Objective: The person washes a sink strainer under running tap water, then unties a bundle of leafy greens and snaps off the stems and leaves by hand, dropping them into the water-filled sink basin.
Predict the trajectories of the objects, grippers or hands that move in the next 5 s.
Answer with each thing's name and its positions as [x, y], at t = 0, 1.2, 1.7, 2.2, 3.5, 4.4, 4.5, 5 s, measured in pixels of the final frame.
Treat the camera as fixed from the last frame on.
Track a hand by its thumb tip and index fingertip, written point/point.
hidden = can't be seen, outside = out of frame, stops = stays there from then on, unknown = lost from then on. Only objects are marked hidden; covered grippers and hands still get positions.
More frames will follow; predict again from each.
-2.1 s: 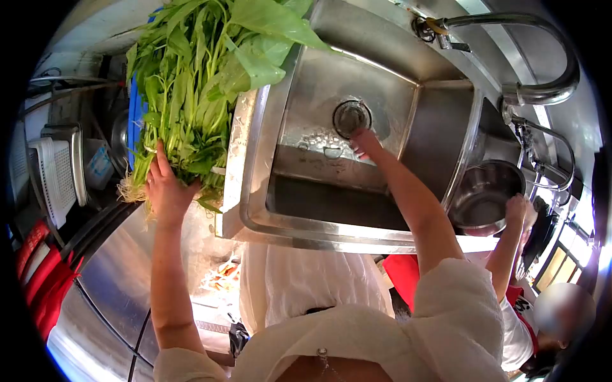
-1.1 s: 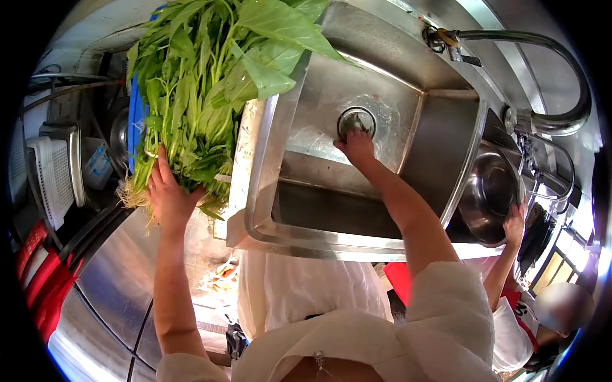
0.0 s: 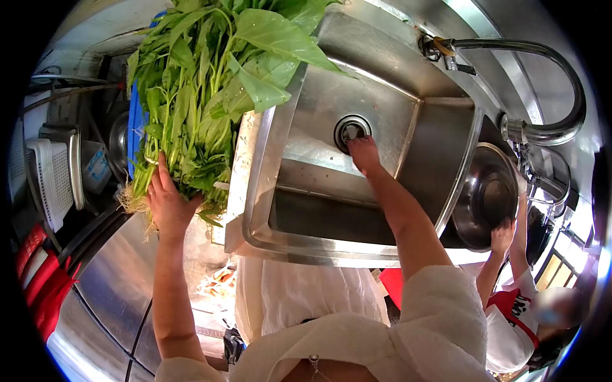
metal sink strainer cup: [353, 133] [302, 193] [329, 262] [354, 348] [281, 341] [319, 351] [342, 351] [406, 282]
left hand: [196, 196]/[160, 153] [199, 201]/[158, 160] [202, 203]/[164, 161] [200, 177]/[173, 146] [230, 280]/[235, 257] [237, 292]/[238, 276] [250, 302]/[251, 289] [374, 229]/[375, 223]
right hand: [354, 149]/[353, 147] [309, 197]/[309, 194] [307, 243]/[307, 240] [328, 327]/[329, 326] [274, 335]/[277, 334] [313, 342]/[312, 339] [336, 339]/[336, 335] [407, 232]/[398, 228]

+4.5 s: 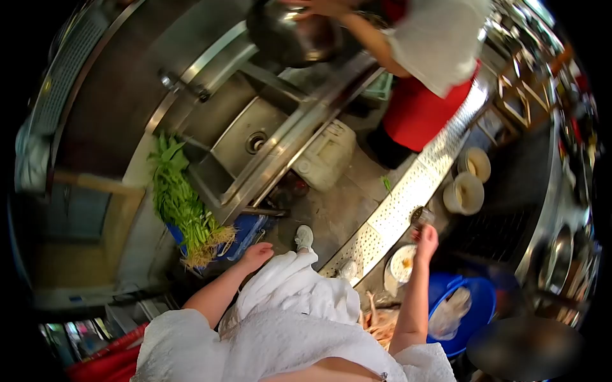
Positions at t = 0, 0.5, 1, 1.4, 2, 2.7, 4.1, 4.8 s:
metal sink strainer cup: [420, 218] [207, 133] [184, 134] [176, 126] [187, 117] [183, 117] [189, 102] [177, 144]
left hand: [272, 253]/[270, 246] [192, 141]/[204, 140] [177, 141]/[181, 139] [168, 132]/[173, 131] [182, 114]/[186, 117] [178, 118]/[181, 118] [182, 95]/[191, 102] [169, 139]/[179, 142]
right hand: [427, 225]/[423, 224] [217, 125]/[214, 129] [195, 92]/[198, 91] [199, 101]/[199, 100] [186, 112]/[191, 110] [184, 99]/[184, 106] [171, 83]/[175, 82] [155, 94]/[161, 95]

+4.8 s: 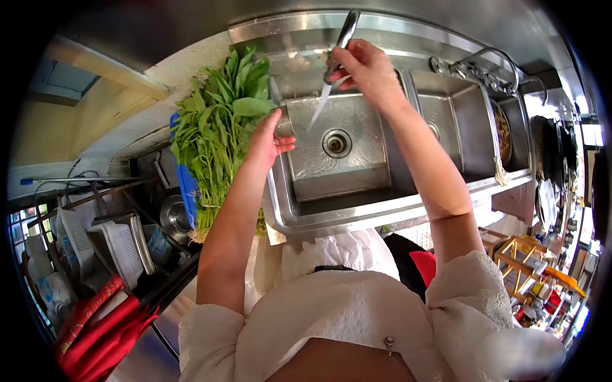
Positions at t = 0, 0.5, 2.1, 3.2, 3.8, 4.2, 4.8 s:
metal sink strainer cup: [282, 123] [306, 125] [286, 149] [284, 162] [281, 166] [281, 163] [274, 171]
large gooseneck faucet: [351, 21] [406, 14] [359, 7] stops
left hand: [278, 111]/[282, 116] [307, 113]/[309, 118] [280, 139]/[285, 140] [276, 158]/[282, 154] [275, 161]/[280, 157] [273, 160]/[278, 153] [268, 167]/[273, 161]
right hand: [336, 49]/[340, 59] [414, 41]/[418, 40] [315, 146]/[316, 147] [349, 148]/[350, 152] [374, 175]/[375, 176] [366, 171]/[365, 170] [316, 152]/[317, 158]

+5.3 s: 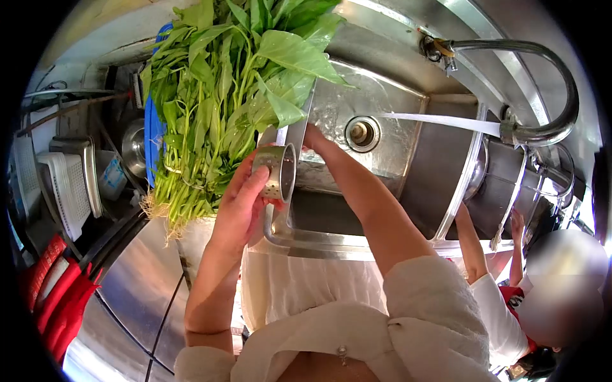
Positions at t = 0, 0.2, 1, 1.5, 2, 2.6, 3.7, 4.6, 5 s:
metal sink strainer cup: [275, 172] [279, 173] [335, 180] [314, 180] [331, 174] [329, 176] [345, 190] [447, 136] [439, 126]
left hand: [264, 168]/[274, 147] [267, 166]/[278, 147] [322, 170]/[323, 156] [293, 171]/[299, 149] [309, 165]/[312, 146] [312, 171]/[314, 150] [332, 186]/[330, 174] [412, 102]/[402, 101] [384, 105]/[382, 107]
right hand: [292, 134]/[293, 136] [356, 127]/[357, 129] [373, 127]/[376, 127] [366, 152]/[369, 155] [295, 172]/[294, 163] [359, 161]/[359, 162] [345, 105]/[348, 86] [440, 125]/[428, 120] [415, 110]/[408, 105]

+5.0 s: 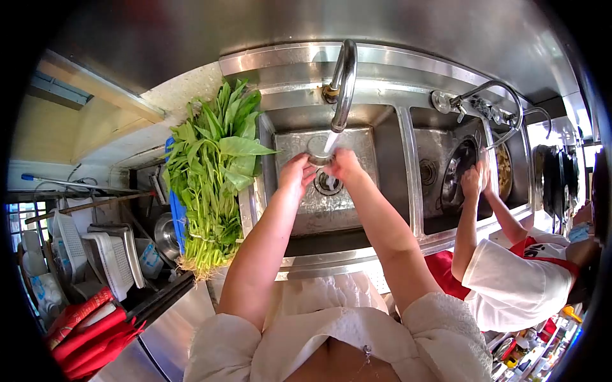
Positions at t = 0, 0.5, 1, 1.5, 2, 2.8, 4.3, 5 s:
metal sink strainer cup: [320, 149] [318, 168] [326, 165] [345, 184] [318, 177] [333, 167] hidden hidden
round metal drain stopper: [441, 101] [441, 101] [441, 101] [441, 101] [438, 99] [434, 97] [326, 178] [325, 180]
left hand: [304, 153]/[308, 154] [323, 178]/[323, 170] [282, 203]/[281, 198] [268, 219]/[268, 215] [270, 219]/[271, 216] [299, 224]/[301, 220] [278, 231]/[280, 225] [270, 246]/[271, 239]
right hand: [333, 145]/[326, 144] [326, 158]/[320, 162] [337, 160]/[340, 150] [358, 183]/[363, 179] [321, 179]/[328, 172] [424, 97]/[443, 94] [328, 188]/[332, 178] [325, 178]/[332, 172]

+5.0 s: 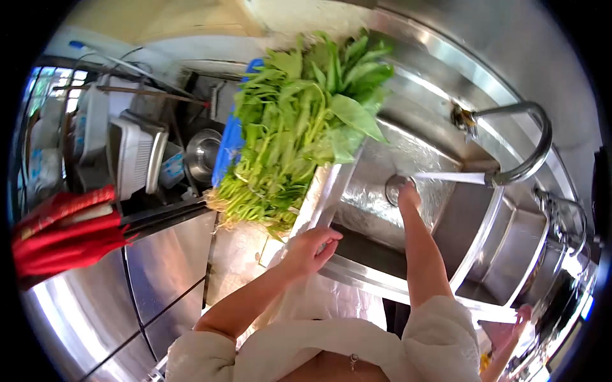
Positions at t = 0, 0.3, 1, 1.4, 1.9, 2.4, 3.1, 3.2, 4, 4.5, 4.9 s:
round metal drain stopper: [399, 189] [400, 190] [378, 203] stops
bundle of leafy greens: [311, 138] [311, 138] [296, 146] [276, 137] [278, 145] [280, 142] [274, 140] [276, 139] [277, 139] [268, 139] [268, 138]
pale bundle tie strip: hidden hidden hidden [264, 186] [258, 192] [259, 193] [257, 187] [253, 182] [269, 192] [215, 175] hidden
left hand: [334, 243]/[339, 236] [267, 222]/[268, 216] [253, 205]/[246, 183] [241, 192]/[254, 186] [255, 211]/[254, 199] [258, 208]/[259, 198] [256, 192]/[252, 188] [256, 189]/[255, 187] [250, 193]/[256, 187] [218, 189]/[215, 183] [237, 193]/[234, 186]
right hand: [399, 187]/[407, 185] [403, 183]/[405, 182] [288, 207]/[293, 208] [264, 200]/[276, 191] [265, 200]/[268, 194] [264, 201]/[272, 195] [251, 189]/[253, 193] [253, 184]/[253, 185] [269, 202]/[274, 203] [252, 201]/[250, 192] [255, 204]/[257, 198]

